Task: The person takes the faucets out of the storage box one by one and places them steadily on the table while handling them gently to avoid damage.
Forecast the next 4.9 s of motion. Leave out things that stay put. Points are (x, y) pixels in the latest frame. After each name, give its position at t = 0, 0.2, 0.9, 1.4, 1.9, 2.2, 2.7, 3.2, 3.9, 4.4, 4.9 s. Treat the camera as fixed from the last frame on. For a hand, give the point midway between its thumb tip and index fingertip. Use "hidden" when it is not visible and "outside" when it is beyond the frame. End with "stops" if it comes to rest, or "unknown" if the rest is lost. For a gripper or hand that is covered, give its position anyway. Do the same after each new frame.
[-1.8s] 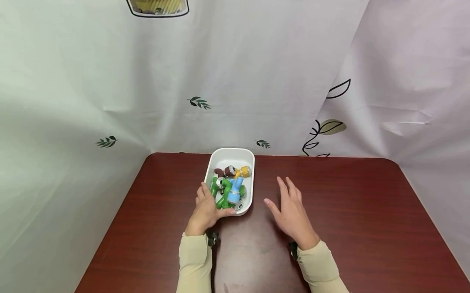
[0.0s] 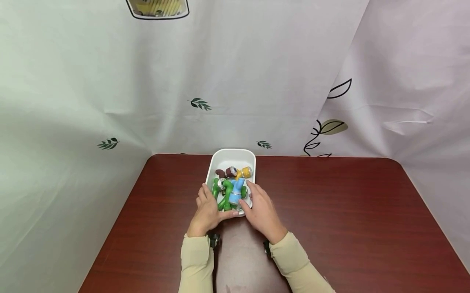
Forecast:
light blue faucet: (236, 192) (236, 192) (236, 192) (235, 191) (235, 191) (234, 191) (235, 188) (238, 184) (246, 181) (250, 177) (257, 174)
right hand: (239, 192) (237, 192) (235, 191) (232, 191) (231, 193) (229, 193) (232, 192) (236, 191) (243, 188) (249, 184) (254, 180)

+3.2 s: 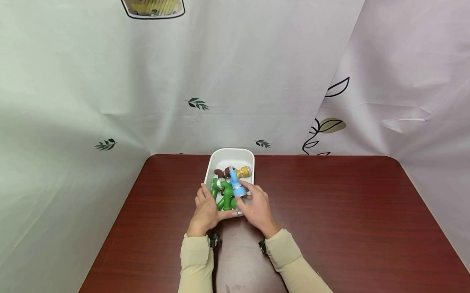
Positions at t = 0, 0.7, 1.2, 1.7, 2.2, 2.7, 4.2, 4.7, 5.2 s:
light blue faucet: (236, 184) (244, 181) (249, 177) (255, 174) (260, 171) (265, 171) (269, 177) stops
right hand: (235, 191) (242, 187) (247, 183) (253, 180) (259, 177) (263, 177) (271, 183) stops

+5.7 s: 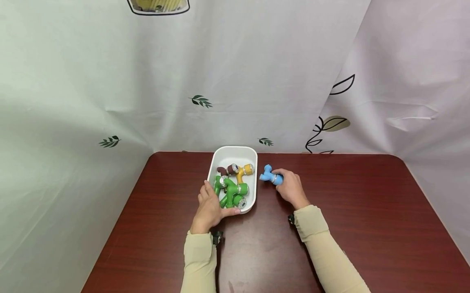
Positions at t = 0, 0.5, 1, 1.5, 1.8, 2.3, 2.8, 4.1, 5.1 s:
right hand: (274, 180) (274, 181) (274, 181) (274, 182) (274, 182) (274, 183) (274, 183) (266, 178) (256, 177)

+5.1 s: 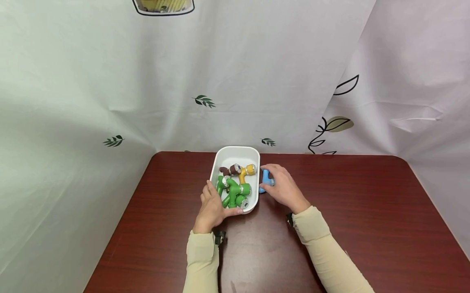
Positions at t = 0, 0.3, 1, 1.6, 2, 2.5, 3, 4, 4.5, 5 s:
right hand: (258, 177) (254, 180) (248, 183) (243, 188) (238, 191) stops

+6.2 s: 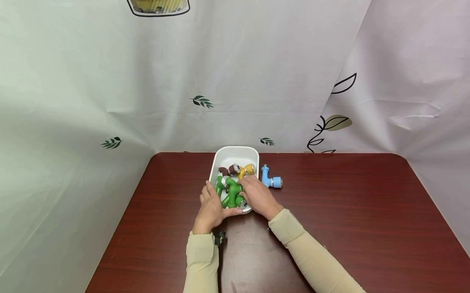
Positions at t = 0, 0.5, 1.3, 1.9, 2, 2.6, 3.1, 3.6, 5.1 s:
green faucet: (234, 190) (235, 188) (237, 185) (240, 182) (241, 181) (245, 180) (250, 180) (258, 178) (272, 178)
right hand: (235, 190) (236, 187) (238, 184) (242, 181) (243, 181) (248, 178) (253, 179) (260, 178) (276, 178)

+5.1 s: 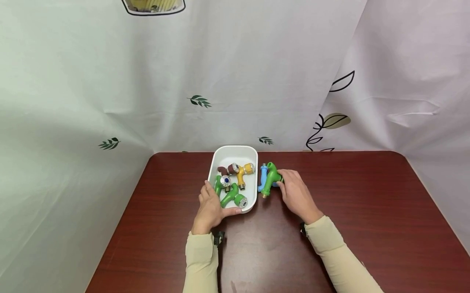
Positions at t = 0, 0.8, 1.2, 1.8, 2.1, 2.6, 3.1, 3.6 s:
green faucet: (271, 177) (280, 179) (283, 180) (286, 181) (289, 180) stops
right hand: (275, 178) (284, 178) (287, 179) (292, 180) (294, 180) (297, 179) stops

